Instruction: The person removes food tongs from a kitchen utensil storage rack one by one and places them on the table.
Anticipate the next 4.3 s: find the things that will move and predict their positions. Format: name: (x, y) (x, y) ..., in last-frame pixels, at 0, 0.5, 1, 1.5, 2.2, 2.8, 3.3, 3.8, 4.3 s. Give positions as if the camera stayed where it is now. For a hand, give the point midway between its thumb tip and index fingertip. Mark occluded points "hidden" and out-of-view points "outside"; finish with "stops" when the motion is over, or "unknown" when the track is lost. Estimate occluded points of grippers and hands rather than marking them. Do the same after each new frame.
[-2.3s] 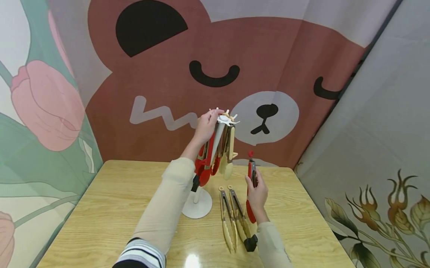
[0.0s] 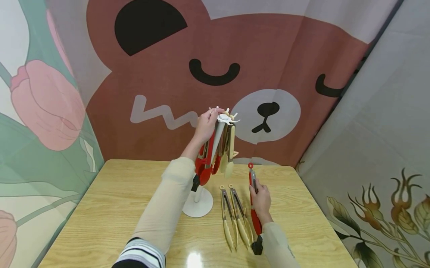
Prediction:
red and steel tongs: (254, 198) (253, 201) (252, 202) (251, 204) (249, 206) stops
right hand: (255, 183) (253, 186) (251, 189) (250, 190) (248, 194) (247, 195) (247, 195) stops

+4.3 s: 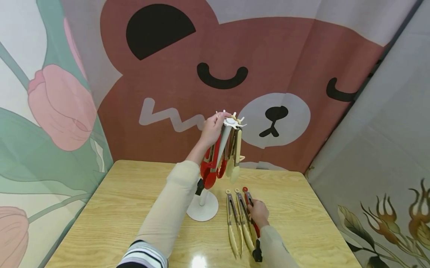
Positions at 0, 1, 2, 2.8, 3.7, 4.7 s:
right hand: (251, 203) (250, 205) (253, 195) (253, 187) stops

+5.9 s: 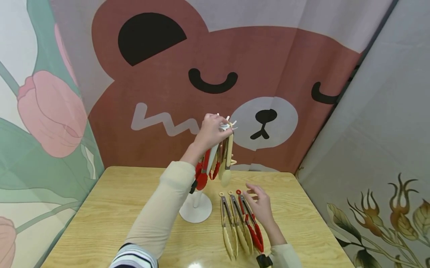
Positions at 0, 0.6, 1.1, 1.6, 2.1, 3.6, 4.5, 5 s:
right hand: (246, 189) (245, 190) (244, 191) (244, 190) (244, 183) (242, 161) (240, 151) (237, 150)

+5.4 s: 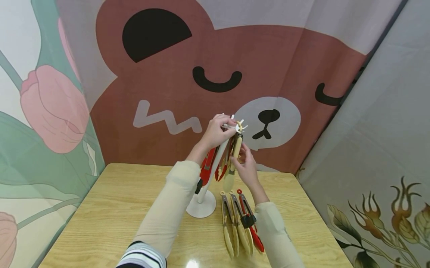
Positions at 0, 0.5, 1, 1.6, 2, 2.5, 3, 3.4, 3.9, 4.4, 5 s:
cream and steel tongs: (234, 159) (234, 159) (236, 160) (237, 160) (236, 161) (236, 161) (236, 161) (238, 162) (241, 161) (244, 161) (248, 164)
right hand: (238, 149) (237, 150) (237, 152) (238, 152) (238, 152) (238, 153) (239, 152) (241, 151) (244, 150) (247, 150) (250, 154)

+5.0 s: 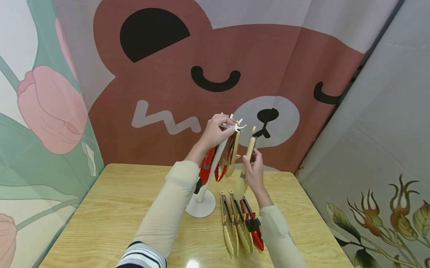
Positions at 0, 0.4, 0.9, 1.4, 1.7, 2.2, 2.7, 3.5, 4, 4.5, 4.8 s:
cream and steel tongs: (247, 163) (249, 166) (251, 170) (253, 173) (254, 176) (256, 180) (258, 184) (261, 189) (263, 193) (264, 195) (266, 197)
right hand: (249, 153) (251, 155) (254, 160) (255, 162) (256, 164) (258, 169) (260, 172) (262, 178) (263, 181) (264, 185) (265, 187)

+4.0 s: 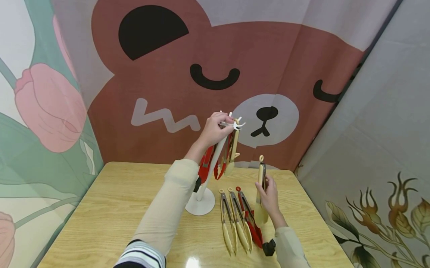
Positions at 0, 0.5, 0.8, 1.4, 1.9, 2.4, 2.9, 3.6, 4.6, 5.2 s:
cream and steel tongs: (262, 191) (263, 193) (265, 195) (265, 199) (265, 200) (264, 200) (261, 200) (258, 202) (257, 204) (256, 206)
right hand: (262, 179) (263, 183) (265, 185) (265, 189) (263, 192) (263, 192) (260, 191) (258, 193) (258, 196) (256, 198)

